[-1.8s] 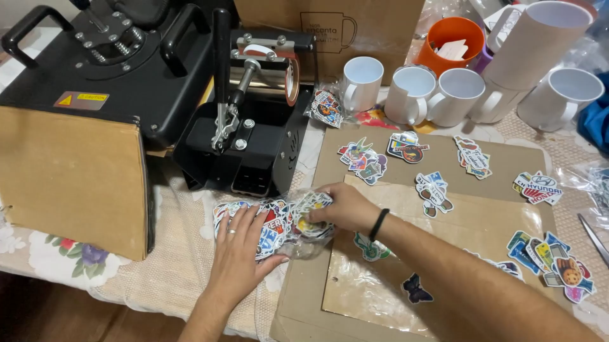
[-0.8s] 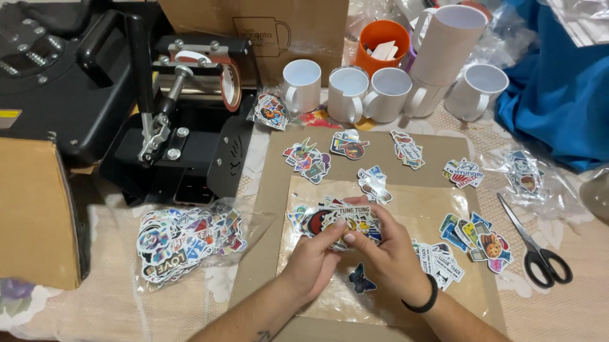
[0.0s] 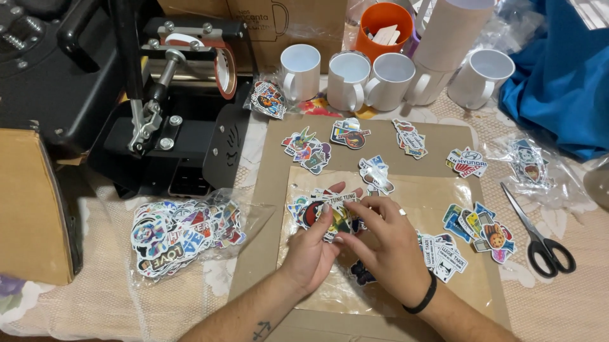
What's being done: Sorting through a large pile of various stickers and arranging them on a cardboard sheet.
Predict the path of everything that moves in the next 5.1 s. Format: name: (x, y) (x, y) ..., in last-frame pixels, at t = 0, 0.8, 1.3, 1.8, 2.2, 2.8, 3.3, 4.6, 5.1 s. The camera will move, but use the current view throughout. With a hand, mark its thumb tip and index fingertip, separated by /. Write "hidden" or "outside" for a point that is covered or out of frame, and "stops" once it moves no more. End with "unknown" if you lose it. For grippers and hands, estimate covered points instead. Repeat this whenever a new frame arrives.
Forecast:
handful of assorted stickers: (330, 215) (329, 210) (331, 211) (331, 211) (334, 208) (318, 203) (284, 190) (331, 223) (331, 223)
yellow-green banana sticker: (339, 220) (338, 215) (344, 218) (345, 217) (340, 225) (416, 175) (481, 159) (413, 206) (413, 206)
white sticker with orange and green cartoon: hidden hidden hidden hidden hidden (330, 212) (285, 200) (334, 230) (335, 229)
left hand: (329, 203)/(342, 184) (322, 198)/(337, 181) (331, 208)/(341, 184) (335, 210)/(343, 186) (322, 206)/(343, 185) (321, 210)/(322, 196) (286, 191)/(290, 189) (334, 254)/(346, 236) (331, 245)/(340, 225)
right hand: (340, 235)/(346, 204) (338, 238)/(344, 218) (343, 234)/(350, 217) (341, 231)/(346, 210) (343, 234)/(349, 220) (407, 191)/(415, 179) (490, 168)/(493, 145) (344, 244)/(342, 218) (341, 253)/(341, 223)

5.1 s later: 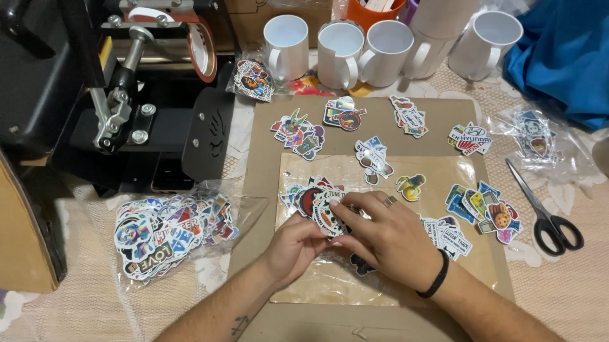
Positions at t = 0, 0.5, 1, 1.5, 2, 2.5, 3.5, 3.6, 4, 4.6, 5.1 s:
handful of assorted stickers: (324, 208) (330, 215) (331, 212) (330, 208) (333, 208) (332, 212) (330, 209) (332, 209) (333, 212) (304, 194) (246, 170)
white sticker with orange and green cartoon: (328, 215) (334, 224) (331, 222) (330, 215) (333, 214) (394, 176) (414, 186) (414, 186) (414, 186) hidden hidden
black-and-white cartoon sticker: hidden hidden hidden hidden hidden (331, 212) (334, 215) (337, 217) (342, 217) (417, 187) (417, 183)
round Tralalero shark sticker: hidden hidden hidden hidden hidden hidden hidden hidden hidden (305, 198) (246, 175)
blue and yellow striped sticker: hidden hidden hidden hidden hidden (353, 227) hidden hidden hidden (331, 205) (273, 167)
left hand: (325, 231)/(334, 209) (329, 240)/(344, 212) (326, 238)/(341, 213) (328, 237)/(340, 205) (331, 241)/(343, 207) (330, 229)/(330, 210) (332, 237)/(340, 203) (335, 240)/(341, 205) (336, 238)/(340, 213) (303, 216)/(295, 203) (254, 195)/(242, 194)
right hand: (335, 240)/(334, 208) (349, 226)/(341, 215) (350, 224)/(342, 213) (338, 244)/(340, 225) (344, 238)/(343, 226) (416, 177)/(412, 184) (336, 238)/(338, 208) (343, 240)/(340, 209) (359, 230)/(350, 218) (418, 200)/(431, 210) (345, 209)/(337, 194)

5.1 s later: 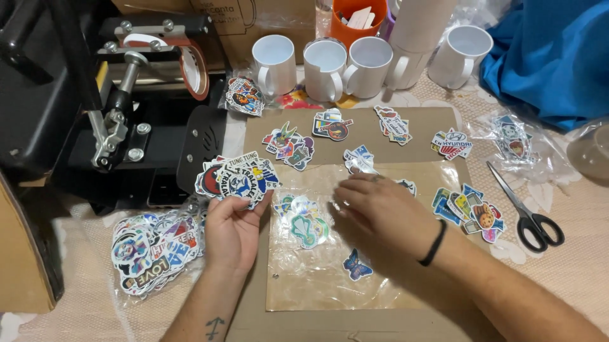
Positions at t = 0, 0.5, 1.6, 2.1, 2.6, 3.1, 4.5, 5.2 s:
handful of assorted stickers: (238, 181) (224, 177) (234, 179) (236, 179) (239, 180) (239, 179) (293, 201) (308, 210)
round Tralalero shark sticker: (238, 185) (223, 181) (232, 183) (236, 183) (238, 184) (239, 183) (296, 206) (317, 209)
blue and yellow striped sticker: (265, 177) (252, 172) (260, 177) (264, 178) (266, 180) (266, 179) (321, 210) (324, 202)
pile of purple and green cartoon stickers: (288, 146) (281, 143) (270, 137) stops
pile of white and red lettering stickers: (392, 125) (392, 125) (385, 116) (377, 119) (383, 125) stops
pile of white, blue and brown stickers: (359, 160) (359, 160) (359, 160) (359, 160) (348, 163) (336, 167) (342, 167) (342, 167)
left hand: (246, 205)/(235, 203) (235, 202)/(222, 205) (242, 206)/(229, 205) (244, 206)/(232, 206) (245, 206)/(234, 205) (244, 206)/(232, 207) (299, 222)/(291, 200) (328, 223)/(334, 212)
right hand: (333, 214)/(326, 199) (282, 193)/(297, 163) (367, 139)/(398, 116) (369, 126)/(402, 106) (330, 188)/(356, 157) (336, 185)/(352, 143) (388, 173)/(380, 159) (326, 225)/(333, 210)

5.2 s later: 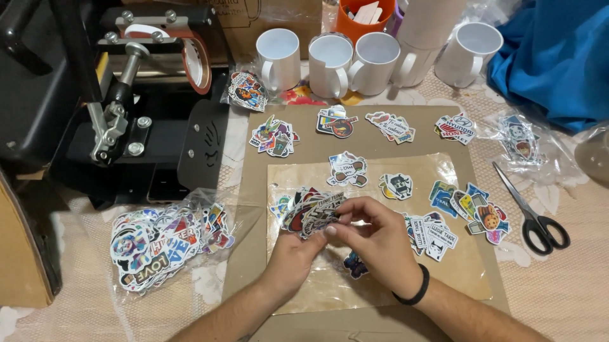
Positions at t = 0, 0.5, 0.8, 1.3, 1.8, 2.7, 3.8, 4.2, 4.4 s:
handful of assorted stickers: (312, 213) (305, 202) (307, 202) (309, 205) (309, 209) (280, 190) (310, 213) (313, 214) (315, 216)
round Tralalero shark sticker: (322, 213) (332, 211) (414, 156) (400, 183) stops
blue and yellow striped sticker: (328, 205) (331, 198) (329, 208) (332, 212) (330, 219) (345, 212) hidden hidden hidden
Tung Tung text sticker: hidden (305, 203) (306, 205) (308, 208) (311, 213) (284, 193) (321, 215) (325, 218) (349, 219)
left hand: (333, 227)/(338, 215) (309, 218)/(318, 217) (315, 226)/(314, 205) (313, 232)/(318, 208) (317, 227)/(315, 202) (287, 205)/(284, 181) (330, 236)/(331, 207) (330, 239)/(333, 213) (332, 241)/(332, 209)
right hand: (330, 229)/(338, 214) (344, 212)/(346, 213) (421, 160)/(426, 144) (404, 179)/(412, 164) (330, 235)/(334, 208) (362, 223)/(356, 217) (337, 236)/(334, 215) (345, 221)/(343, 219) (357, 215)/(358, 213)

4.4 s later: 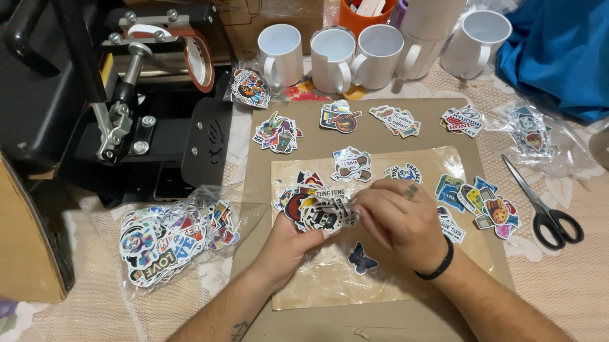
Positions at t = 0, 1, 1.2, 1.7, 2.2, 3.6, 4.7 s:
handful of assorted stickers: (317, 208) (316, 208) (321, 208) (326, 211) (329, 215) (325, 210) (321, 207)
Tung Tung text sticker: (350, 209) (403, 175) (403, 175) (403, 175) (403, 175) hidden hidden
black-and-white cartoon sticker: (325, 215) (326, 211) (330, 210) (334, 212) (344, 221) (400, 171) (403, 173)
left hand: (334, 233)/(334, 200) (333, 228)/(330, 196) (334, 221)/(338, 207) (339, 225)/(346, 209) (343, 231)/(341, 217) (311, 210)/(316, 209) (341, 235)/(340, 208)
right hand: (358, 206)/(359, 204) (336, 236)/(335, 202) (334, 229)/(340, 201) (341, 220)/(349, 209) (340, 214)/(359, 215) (391, 166)/(403, 144) (351, 229)/(342, 211)

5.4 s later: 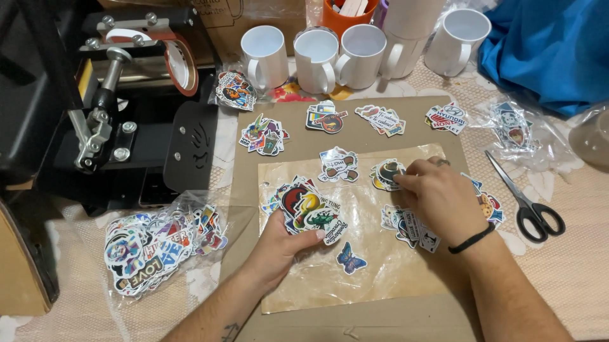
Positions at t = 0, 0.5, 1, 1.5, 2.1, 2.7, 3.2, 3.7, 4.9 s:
handful of assorted stickers: (310, 209) (309, 209) (310, 210) (309, 211) (321, 218) (317, 216) (313, 211) stops
green crocodile sticker: (325, 224) (321, 217) (343, 207) (388, 173) (388, 173) (388, 173) hidden hidden hidden
yellow-green banana sticker: (306, 208) (309, 205) (316, 211) (318, 213) (336, 207) (384, 174) (393, 175) hidden hidden
dark round bomb sticker: hidden hidden hidden hidden (333, 228) (330, 221) (325, 214) (395, 173) (395, 178)
red cherry sticker: hidden hidden hidden hidden hidden hidden hidden (330, 222) (344, 222)
left hand: (325, 235)/(318, 208) (322, 228)/(318, 207) (322, 230)/(319, 210) (328, 236)/(325, 210) (335, 249)/(330, 220) (329, 243)/(321, 215) (321, 226)/(319, 212) (323, 228)/(319, 213) (315, 214)/(316, 213)
right hand: (397, 191)/(399, 185) (346, 238)/(336, 228) (363, 223)/(356, 211) (348, 235)/(331, 216) (360, 218)/(349, 205) (384, 183)/(390, 171) (353, 246)/(334, 233) (387, 196)/(399, 204) (343, 228)/(340, 221)

